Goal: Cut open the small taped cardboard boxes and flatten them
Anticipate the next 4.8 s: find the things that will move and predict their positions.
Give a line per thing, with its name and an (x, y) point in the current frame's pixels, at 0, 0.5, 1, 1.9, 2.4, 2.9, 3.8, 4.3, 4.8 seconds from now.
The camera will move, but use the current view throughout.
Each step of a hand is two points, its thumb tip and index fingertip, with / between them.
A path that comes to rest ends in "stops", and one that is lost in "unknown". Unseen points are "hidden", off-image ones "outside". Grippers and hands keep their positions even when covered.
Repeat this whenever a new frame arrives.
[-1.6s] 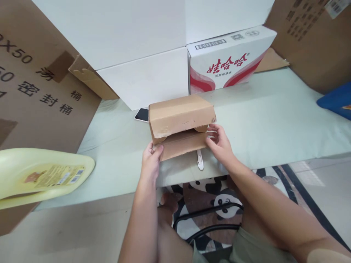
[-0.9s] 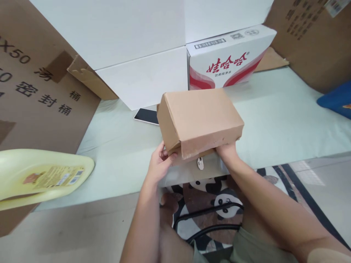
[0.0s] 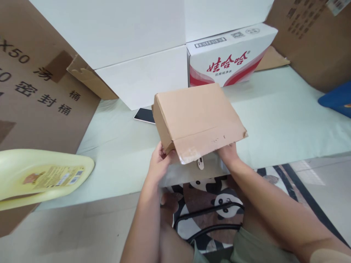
small taped cardboard box: (197, 122) (187, 126) (184, 127) (180, 126) (178, 128) (179, 127) (185, 124) (186, 126) (186, 127)
right hand: (214, 134)/(214, 127) (208, 139)/(211, 128) (215, 136)/(208, 126) (209, 137)/(205, 125) (208, 140)/(202, 128) (210, 140)/(204, 128) (211, 134)/(208, 125) stops

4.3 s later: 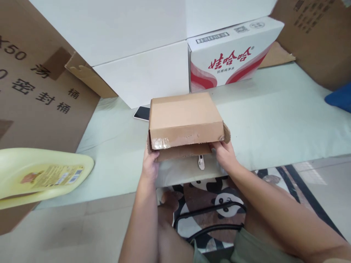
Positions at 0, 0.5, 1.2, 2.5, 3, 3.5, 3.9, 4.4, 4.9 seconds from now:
left hand: (158, 151)/(155, 137) (159, 150)/(154, 134) (162, 146)/(154, 132) (162, 146)/(154, 132) (162, 146)/(154, 132) (163, 144)/(152, 131) (163, 144)/(150, 130) (162, 144)/(153, 131) (168, 165)/(169, 142)

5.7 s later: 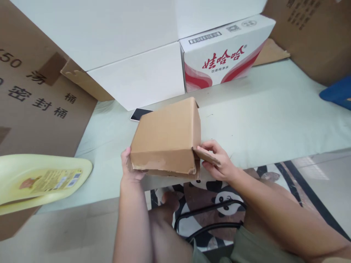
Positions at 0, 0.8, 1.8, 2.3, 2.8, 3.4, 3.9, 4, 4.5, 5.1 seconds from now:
small taped cardboard box: (167, 140) (206, 177) (144, 127) (126, 112) (140, 121) (140, 117) (159, 118) (167, 119) (174, 117) (177, 117)
white utility knife: (197, 162) (197, 162) (197, 162) (197, 162) (197, 162) (197, 162) (217, 117) (218, 112) (256, 132) (243, 145)
right hand: (203, 163)/(195, 147) (260, 168)/(220, 150) (213, 138)/(209, 137) (206, 138)/(202, 137) (208, 124)/(206, 111) (195, 140)/(196, 135) (209, 126)/(209, 126) (212, 122)/(209, 121) (221, 130)/(219, 138) (209, 140)/(209, 145)

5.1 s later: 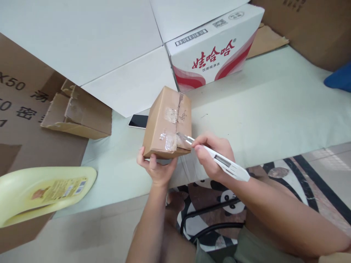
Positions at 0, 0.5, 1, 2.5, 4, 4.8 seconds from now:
white utility knife: (217, 157) (208, 181) (220, 161) (210, 161) (208, 164) (205, 164)
left hand: (175, 153)/(153, 154) (171, 153)/(150, 153) (173, 153)/(149, 154) (172, 154)/(148, 155) (171, 154)/(148, 156) (171, 154)/(145, 156)
right hand: (194, 147)/(194, 152) (185, 167)/(188, 172) (197, 149)/(196, 155) (188, 151)/(187, 155) (183, 156)/(183, 160) (182, 156)/(182, 160)

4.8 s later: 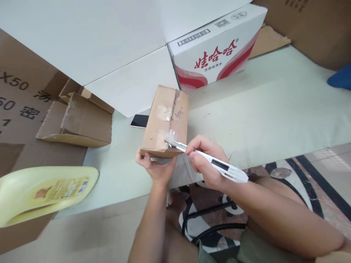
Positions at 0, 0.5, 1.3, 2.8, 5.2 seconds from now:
white utility knife: (211, 162) (210, 162) (208, 162) (206, 164) (202, 170)
left hand: (173, 154)/(148, 155) (173, 153)/(147, 156) (174, 153)/(146, 154) (172, 153)/(142, 153) (172, 154)/(138, 151)
right hand: (187, 154)/(187, 159) (186, 155)/(187, 159) (186, 155)/(185, 159) (185, 158)/(185, 162) (182, 164)/(182, 168)

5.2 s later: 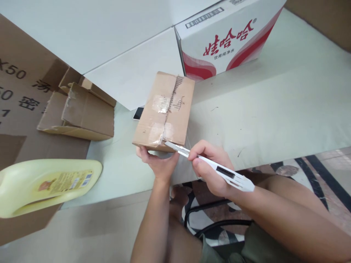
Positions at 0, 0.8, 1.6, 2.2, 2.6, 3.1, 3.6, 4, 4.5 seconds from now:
small taped cardboard box: (166, 112) (163, 111) (157, 120) (160, 119) (150, 118) (185, 116) stops
white utility knife: (213, 167) (219, 140) (225, 143) (224, 144) (229, 144) (233, 141) (232, 140) (227, 141) (227, 142)
left hand: (176, 149)/(141, 145) (177, 146)/(139, 144) (139, 150)/(146, 140) (142, 148)/(151, 138) (166, 157)/(123, 152) (182, 152)/(171, 153) (183, 151)/(173, 151) stops
right hand: (191, 161)/(191, 164) (216, 134)/(213, 139) (219, 139)/(221, 145) (218, 140)/(218, 145) (222, 141)/(221, 146) (230, 138)/(226, 141) (226, 138)/(225, 138) (222, 143)/(220, 141) (224, 144)/(221, 143)

